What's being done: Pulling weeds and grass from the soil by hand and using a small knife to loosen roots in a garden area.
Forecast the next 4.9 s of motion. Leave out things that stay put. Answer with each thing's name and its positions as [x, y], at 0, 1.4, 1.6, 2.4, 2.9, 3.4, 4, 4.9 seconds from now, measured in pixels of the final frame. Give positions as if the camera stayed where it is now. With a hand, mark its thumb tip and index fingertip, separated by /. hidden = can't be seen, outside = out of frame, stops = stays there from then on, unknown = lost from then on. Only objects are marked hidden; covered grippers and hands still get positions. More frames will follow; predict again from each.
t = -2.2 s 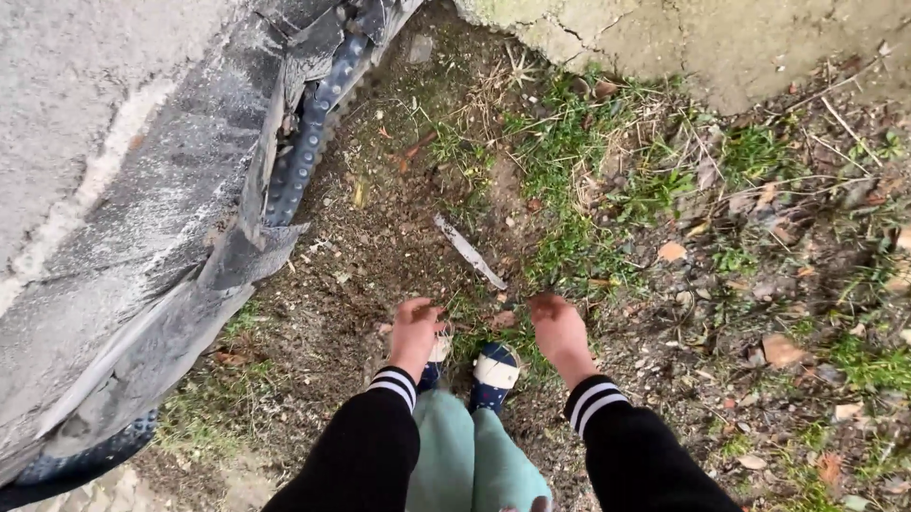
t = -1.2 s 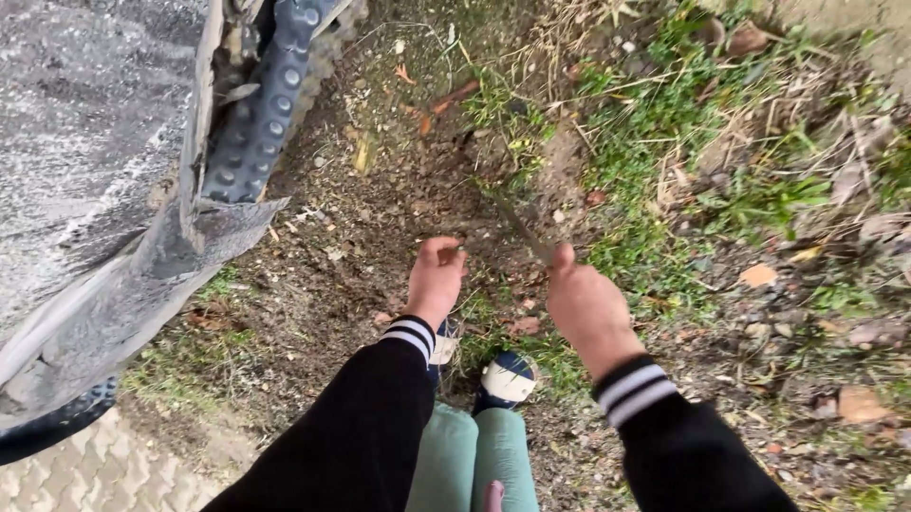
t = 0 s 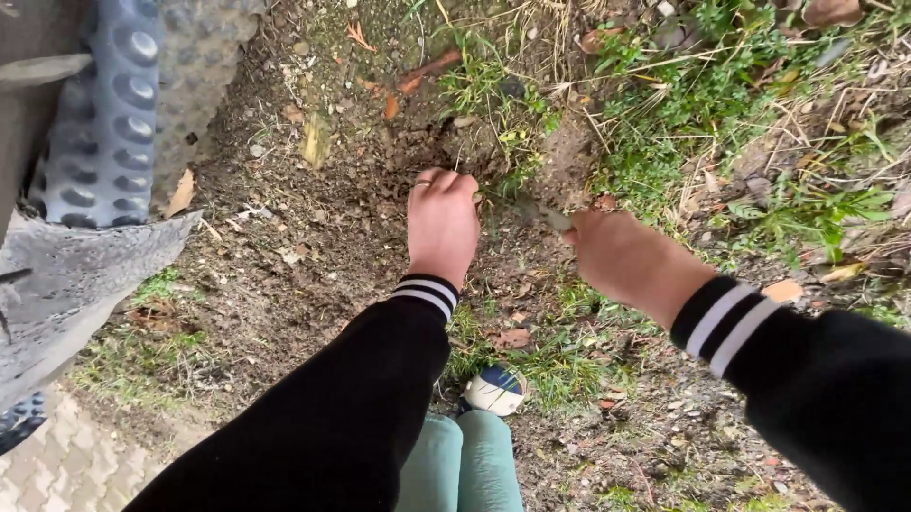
small metal knife: [555, 220] [527, 245] [515, 253] [525, 216] [588, 240] [605, 222] [489, 260] [147, 486]
grass tuft with roots: [487, 188] [489, 197] [493, 200] [477, 185] [466, 177] [424, 158] [342, 244] hidden
left hand: [472, 194]/[473, 196] [474, 189]/[467, 194] [479, 189]/[473, 192] [488, 195]/[457, 182] [493, 206]/[477, 208] [416, 178]/[416, 196] [347, 267]/[347, 247] [82, 511]/[96, 511]
right hand: [601, 255]/[589, 243] [523, 249]/[526, 276] [522, 249]/[511, 280] [552, 230]/[562, 254] [595, 264]/[600, 293] [615, 243]/[614, 266] [502, 306]/[509, 326] outside

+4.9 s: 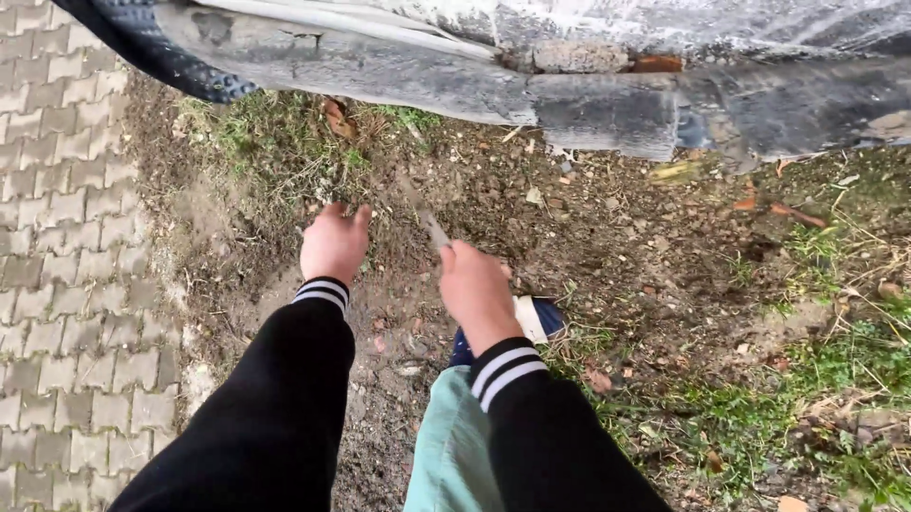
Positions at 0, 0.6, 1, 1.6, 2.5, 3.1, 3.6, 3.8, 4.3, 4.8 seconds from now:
small metal knife: [440, 239] [791, 353] [801, 345] [792, 349] stops
weed clump with soil: hidden hidden [777, 308] [777, 308] [777, 308] [777, 308] [777, 308] [777, 308] [794, 268] [802, 311]
left hand: [375, 209]/[350, 213] [686, 294]/[670, 291] [744, 288]/[753, 255] [749, 284]/[734, 283] [733, 267]/[717, 270] [672, 243]/[658, 231] [682, 245]/[666, 234] [686, 249]/[668, 238] [692, 250]/[675, 240] [781, 261]/[757, 253]
right hand: [442, 258]/[444, 276] [814, 388]/[788, 396] [817, 380]/[824, 377] [765, 345]/[772, 339] [780, 347]/[773, 339] [737, 275]/[722, 290] [788, 293]/[761, 296] [756, 283]/[732, 286] [814, 287]/[809, 281] [831, 317]/[814, 321]

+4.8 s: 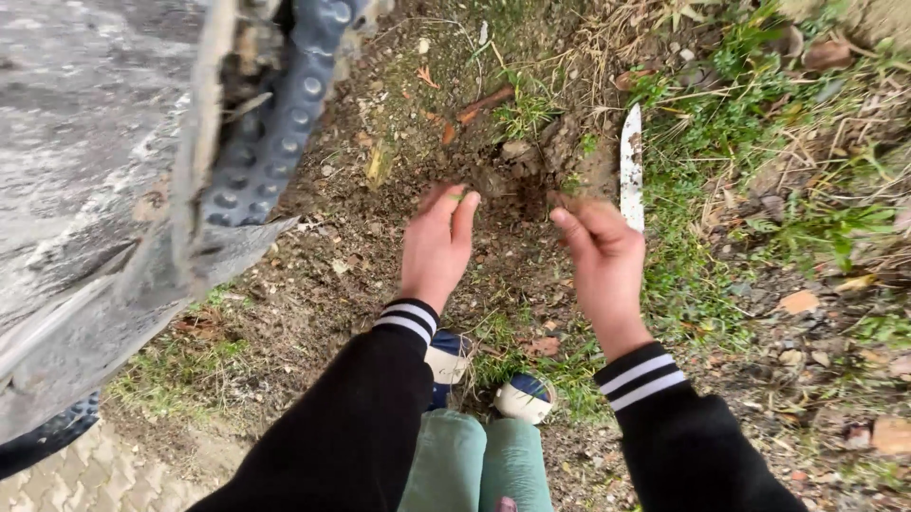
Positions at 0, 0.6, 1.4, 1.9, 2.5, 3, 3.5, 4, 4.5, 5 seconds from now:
weed clump with soil: [561, 196] [461, 322] hidden hidden hidden hidden hidden hidden hidden hidden
left hand: [475, 195]/[469, 192] [430, 381]/[417, 341] outside/[280, 497] outside unknown
right hand: [557, 209]/[550, 224] [472, 300]/[447, 313] outside/[600, 474] outside unknown

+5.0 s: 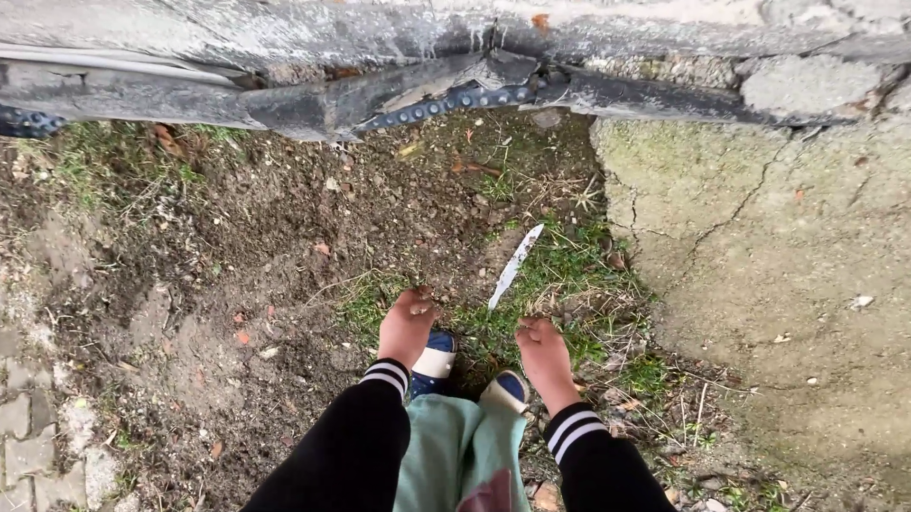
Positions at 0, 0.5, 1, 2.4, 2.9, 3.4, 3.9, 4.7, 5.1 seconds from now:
small metal knife: [514, 266] [514, 266] [519, 250] [564, 243] [543, 207] [484, 255] [490, 255] [485, 262] [485, 262]
small green weed: hidden [492, 230] [492, 230] [489, 228] [476, 228] [466, 226] [424, 226] [392, 238] [364, 243]
left hand: [435, 311]/[429, 298] [467, 254]/[466, 242] [482, 234]/[478, 224] [478, 235]/[478, 237] [476, 234]/[477, 233] [459, 229]/[463, 229] [424, 221]/[429, 222] [400, 245]/[404, 250] [366, 249]/[372, 252]
right hand: [516, 331]/[519, 321] [508, 275]/[512, 276] [509, 264]/[512, 263] [529, 238]/[531, 241] [516, 220]/[523, 228] [488, 259]/[485, 272] [491, 250]/[508, 251] [405, 234]/[412, 241] [390, 240]/[393, 231]

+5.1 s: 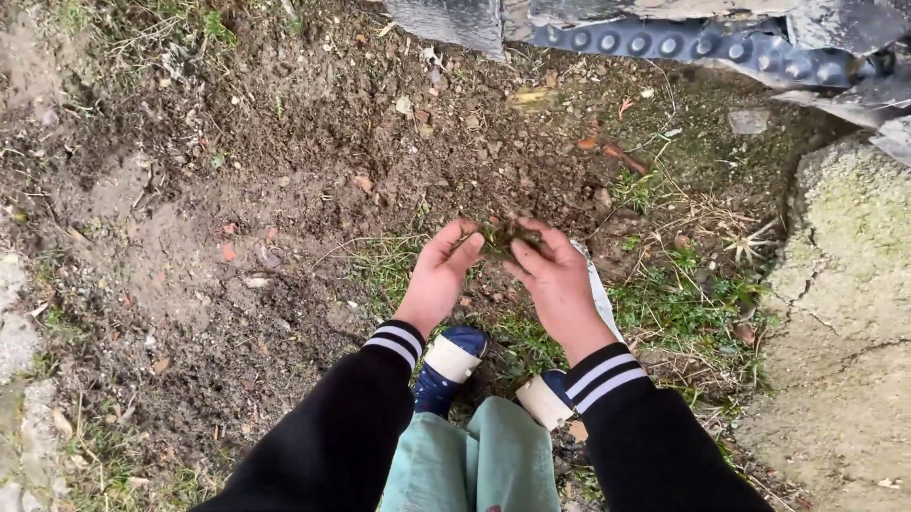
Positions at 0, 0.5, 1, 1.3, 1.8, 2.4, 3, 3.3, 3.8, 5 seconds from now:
small metal knife: [599, 294] [599, 294] [599, 294] [604, 285] [599, 277] [693, 265] [742, 210] [755, 213] [734, 217] [518, 254]
small green weed: [500, 236] [442, 254] hidden hidden hidden hidden hidden hidden hidden hidden
leafy green grass clump: [636, 188] [636, 188] [636, 188] [636, 188] [636, 188] [647, 187] [638, 200] [637, 205] [604, 154] [175, 95]
left hand: [481, 237]/[488, 245] [422, 244]/[424, 241] [324, 154]/[340, 157] [510, 225]/[507, 227] [603, 245]/[595, 240] [623, 193]/[631, 186] [622, 195]/[625, 191] [625, 198]/[623, 194] [603, 173]/[604, 171] [175, 125]/[154, 154]
right hand: [519, 235]/[520, 221] [529, 244]/[539, 249] [516, 255]/[519, 248] [595, 304]/[595, 297] [599, 292]/[613, 289] [693, 282]/[697, 289] [749, 210]/[759, 236] [744, 215]/[758, 230] [728, 234]/[741, 243] [523, 274]/[536, 273]

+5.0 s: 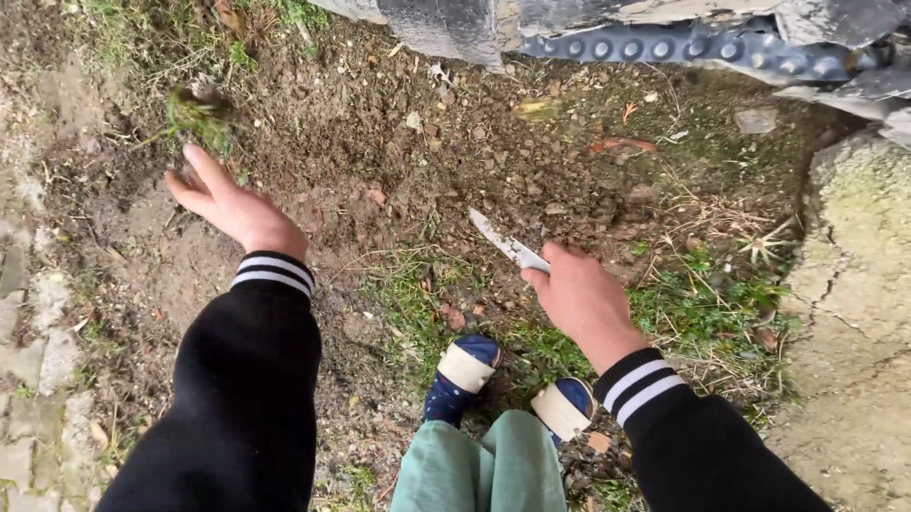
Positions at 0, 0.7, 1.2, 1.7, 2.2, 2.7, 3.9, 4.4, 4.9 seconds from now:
small metal knife: [527, 259] [729, 302] [721, 269] [770, 246] [702, 275] [713, 263] [779, 293] [782, 305] [782, 305]
tiny green weed sprig: [641, 249] [641, 249] [641, 244] [635, 240] [613, 222] hidden hidden hidden hidden
bunch of dry stalks and soil: hidden [716, 215] [716, 215] [716, 215] [716, 215] [716, 215] [741, 271] [717, 236] [663, 282]
left hand: [199, 143]/[183, 171] [627, 265]/[626, 252] [648, 258]/[647, 235] [640, 239]/[639, 240] [629, 220]/[630, 220] [631, 199]/[639, 200] [723, 278]/[721, 278] [696, 236]/[697, 242] [650, 314]/[642, 251]
right hand: [532, 278]/[547, 277] [726, 318]/[729, 330] [735, 298]/[729, 296] [728, 266]/[738, 264] [700, 282]/[688, 303] [704, 282]/[691, 304] [772, 300]/[753, 308] [744, 284]/[728, 279] [698, 248]/[644, 259]

